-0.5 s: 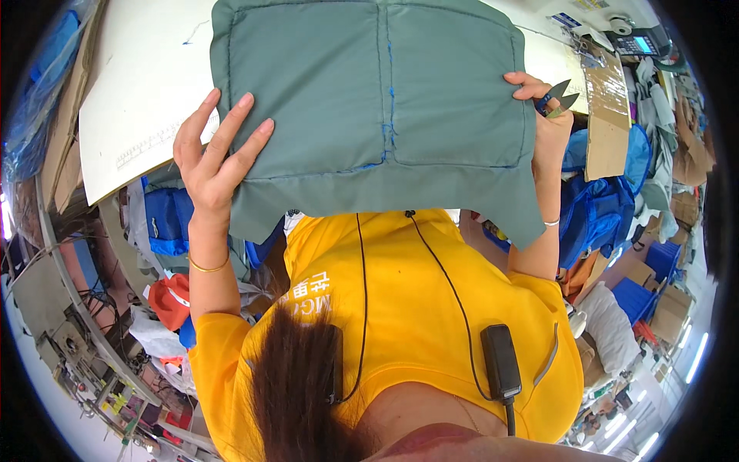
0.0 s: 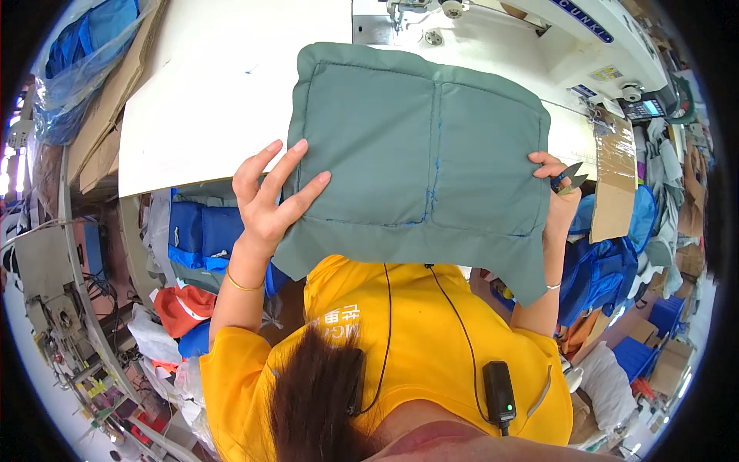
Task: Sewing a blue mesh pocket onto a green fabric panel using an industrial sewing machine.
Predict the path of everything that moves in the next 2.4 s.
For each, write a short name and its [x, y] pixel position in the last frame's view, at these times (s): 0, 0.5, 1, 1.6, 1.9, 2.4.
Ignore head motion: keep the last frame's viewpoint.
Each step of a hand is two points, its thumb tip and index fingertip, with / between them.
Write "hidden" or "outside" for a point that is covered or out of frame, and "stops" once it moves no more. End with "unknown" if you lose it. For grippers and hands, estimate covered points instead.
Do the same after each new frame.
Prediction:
green fabric panel: [416, 162] [334, 160] outside hidden hidden hidden
thread snips: [567, 179] [527, 166] [524, 161] [542, 159] [543, 151] [541, 152]
blue mesh pocket piece: [208, 234] [208, 234] [208, 234] [208, 234] [208, 234] [161, 238]
left hand: [308, 187]/[321, 177] [198, 177]/[194, 162] outside [331, 173]/[312, 122] [280, 226]/[277, 210] [181, 243]/[180, 246]
right hand: [533, 174]/[536, 174] [501, 155]/[501, 146] [489, 149]/[489, 147] [508, 148]/[506, 149] [514, 144]/[511, 146] [513, 144]/[509, 146]

